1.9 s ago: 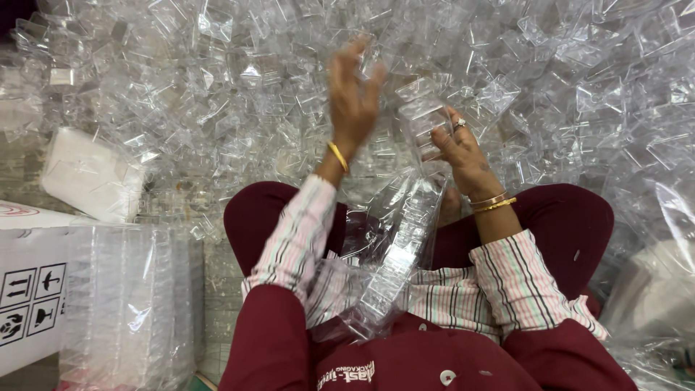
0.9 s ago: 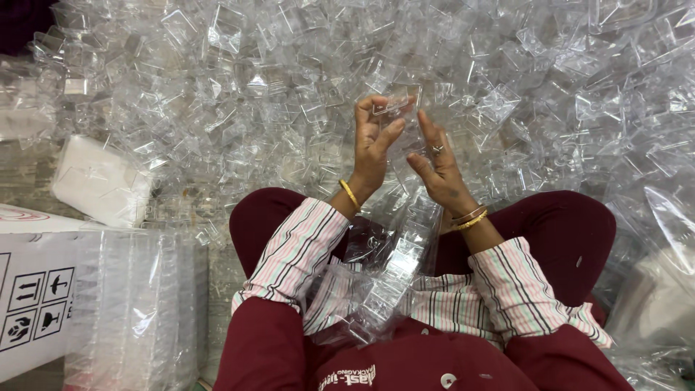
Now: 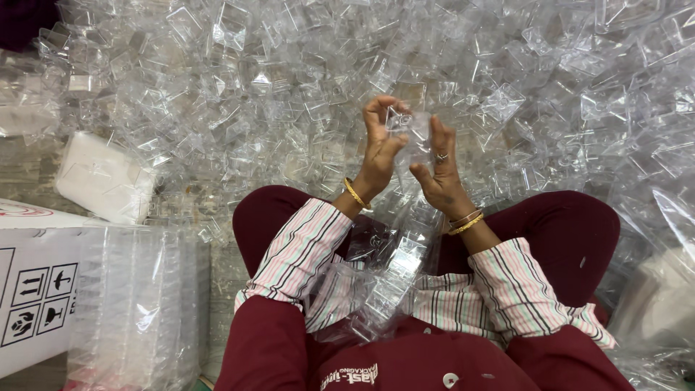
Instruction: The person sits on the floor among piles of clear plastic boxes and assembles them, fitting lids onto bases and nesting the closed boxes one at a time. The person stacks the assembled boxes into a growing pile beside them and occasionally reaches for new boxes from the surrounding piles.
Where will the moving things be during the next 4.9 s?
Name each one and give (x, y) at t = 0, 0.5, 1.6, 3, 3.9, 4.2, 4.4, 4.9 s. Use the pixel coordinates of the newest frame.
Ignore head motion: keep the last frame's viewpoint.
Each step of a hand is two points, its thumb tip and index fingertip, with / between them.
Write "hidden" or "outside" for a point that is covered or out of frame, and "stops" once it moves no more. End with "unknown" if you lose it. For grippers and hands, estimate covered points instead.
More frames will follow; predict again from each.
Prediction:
stack of clear plastic boxes: (413, 133) (437, 130) (409, 143) (371, 154) (221, 273) stops
left hand: (404, 139)/(393, 98) (374, 145)/(369, 111) (395, 123)/(385, 95) (379, 162)/(372, 135) (245, 254)/(206, 265) (260, 260)/(218, 275) (267, 272)/(249, 270) (305, 72)/(285, 53)
right hand: (409, 164)/(435, 116) (439, 148)/(467, 108) (408, 161)/(419, 116) (389, 173)/(399, 134) (424, 130)/(437, 104) (419, 143)/(439, 117) (420, 149)/(442, 115) (424, 140)/(437, 112)

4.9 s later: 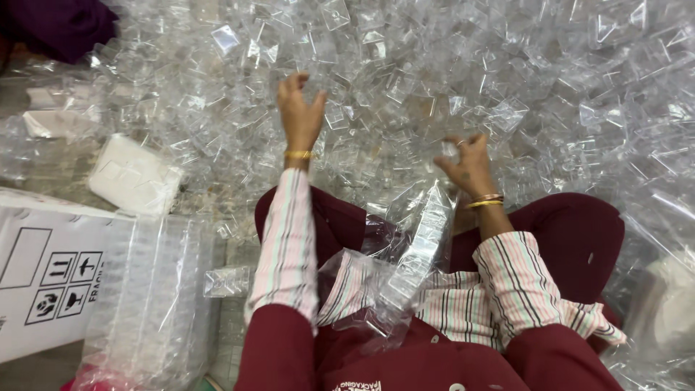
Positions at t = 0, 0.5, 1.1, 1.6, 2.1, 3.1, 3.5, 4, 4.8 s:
stack of clear plastic boxes: (456, 149) (454, 144) (436, 144) (431, 146) (424, 153) (421, 134) (411, 139) (412, 138) (421, 141)
left hand: (325, 92)/(308, 74) (353, 99)/(323, 77) (340, 86)/(334, 77) (396, 123)/(392, 116) (409, 157)/(414, 146) (410, 137)/(413, 129) (401, 133)/(400, 130) (406, 134)/(406, 132) (415, 141)/(409, 138)
right hand: (433, 160)/(446, 135) (447, 152)/(451, 134) (436, 153)/(437, 136) (422, 156)/(424, 139) (414, 176)/(426, 135) (424, 147)/(433, 119) (413, 156)/(413, 129) (417, 148)/(416, 130) (426, 137)/(430, 124)

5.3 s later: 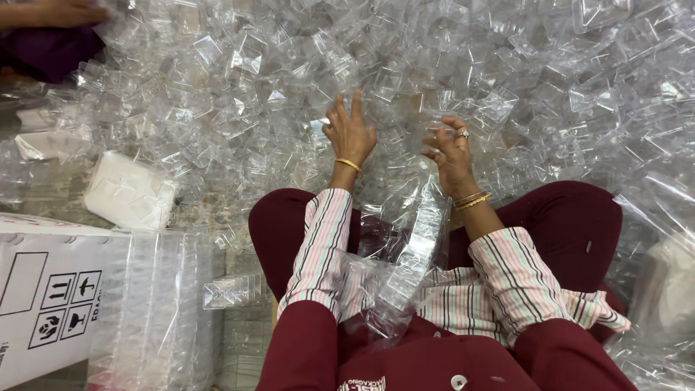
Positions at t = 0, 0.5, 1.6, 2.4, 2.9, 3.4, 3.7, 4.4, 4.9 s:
stack of clear plastic boxes: (441, 133) (426, 136) (402, 141) (412, 147) stops
left hand: (370, 128)/(355, 91) (390, 130)/(375, 89) (385, 126)/(394, 117) (401, 131)/(409, 127) (391, 134)/(397, 130) (390, 132)/(395, 125) (396, 134)/(403, 128) stops
right hand: (441, 131)/(445, 119) (418, 151)/(424, 121) (415, 153)/(405, 124) (433, 155)/(411, 131) (432, 154)/(408, 130) (439, 144)/(415, 120) (434, 152)/(411, 125) (435, 145)/(409, 139) (438, 147)/(408, 127)

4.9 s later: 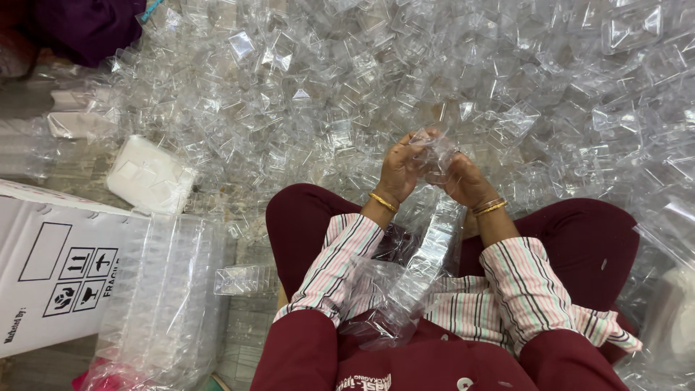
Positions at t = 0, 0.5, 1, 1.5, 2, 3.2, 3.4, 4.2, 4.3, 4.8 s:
stack of clear plastic boxes: (434, 154) (428, 158) (431, 160) (426, 140) (417, 143) (418, 158) (418, 158) (415, 156) (414, 154) (426, 154)
left hand: (417, 144)/(427, 132) (415, 141)/(425, 138) (416, 144)/(426, 136) (418, 141)/(422, 128) (418, 138)/(412, 125) (400, 143)/(399, 145) (400, 141)/(399, 145) (396, 143)/(396, 139) (395, 142)/(396, 138) (419, 144)/(413, 134)
right hand: (459, 156)/(430, 135) (452, 157)/(425, 144) (455, 158)/(425, 149) (437, 154)/(433, 127) (420, 160)/(430, 130) (409, 169)/(437, 137) (408, 170)/(437, 138) (402, 168)/(435, 140) (400, 170)/(434, 141) (446, 153)/(426, 142)

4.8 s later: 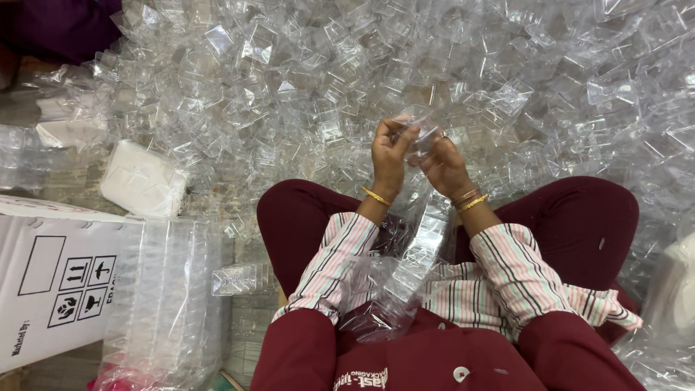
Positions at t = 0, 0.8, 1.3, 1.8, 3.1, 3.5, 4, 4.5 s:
stack of clear plastic boxes: (421, 138) (472, 113) (513, 98) (497, 104) (435, 140) (442, 125) (427, 125) (428, 119)
clear plastic box: hidden hidden (398, 121) (389, 116) (410, 109) hidden hidden hidden
left hand: (413, 128)/(407, 119) (398, 122)/(394, 110) (407, 136)/(415, 119) (393, 116)/(396, 105) (413, 123)/(408, 91) (442, 142)/(444, 112) (407, 121)/(407, 114) (419, 125)/(401, 101)
right hand: (442, 136)/(421, 125) (504, 113)/(474, 102) (520, 104)/(532, 79) (522, 110)/(513, 89) (436, 156)/(434, 120) (451, 129)/(447, 110) (432, 141)/(437, 114) (421, 144)/(450, 106)

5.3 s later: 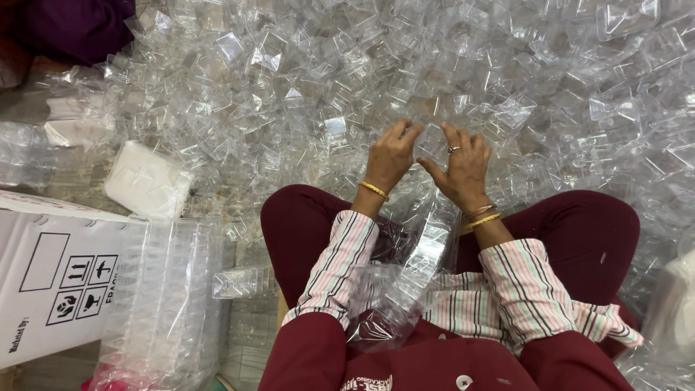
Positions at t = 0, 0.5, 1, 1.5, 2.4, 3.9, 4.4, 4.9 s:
stack of clear plastic boxes: (431, 147) (427, 148) (432, 147) (427, 147) (456, 122) (442, 157) (420, 148) (424, 125)
left hand: (410, 138)/(419, 124) (405, 136)/(412, 123) (410, 147)/(415, 134) (409, 136)/(411, 123) (376, 160)/(374, 123) (407, 159)/(438, 140) (408, 123)/(400, 106) (441, 145)/(404, 107)
right hand: (419, 162)/(444, 124) (416, 165)/(438, 126) (422, 162)/(445, 123) (418, 164)/(439, 125) (459, 132)/(476, 102) (447, 160)/(441, 129) (432, 160)/(431, 124) (439, 145)/(444, 112)

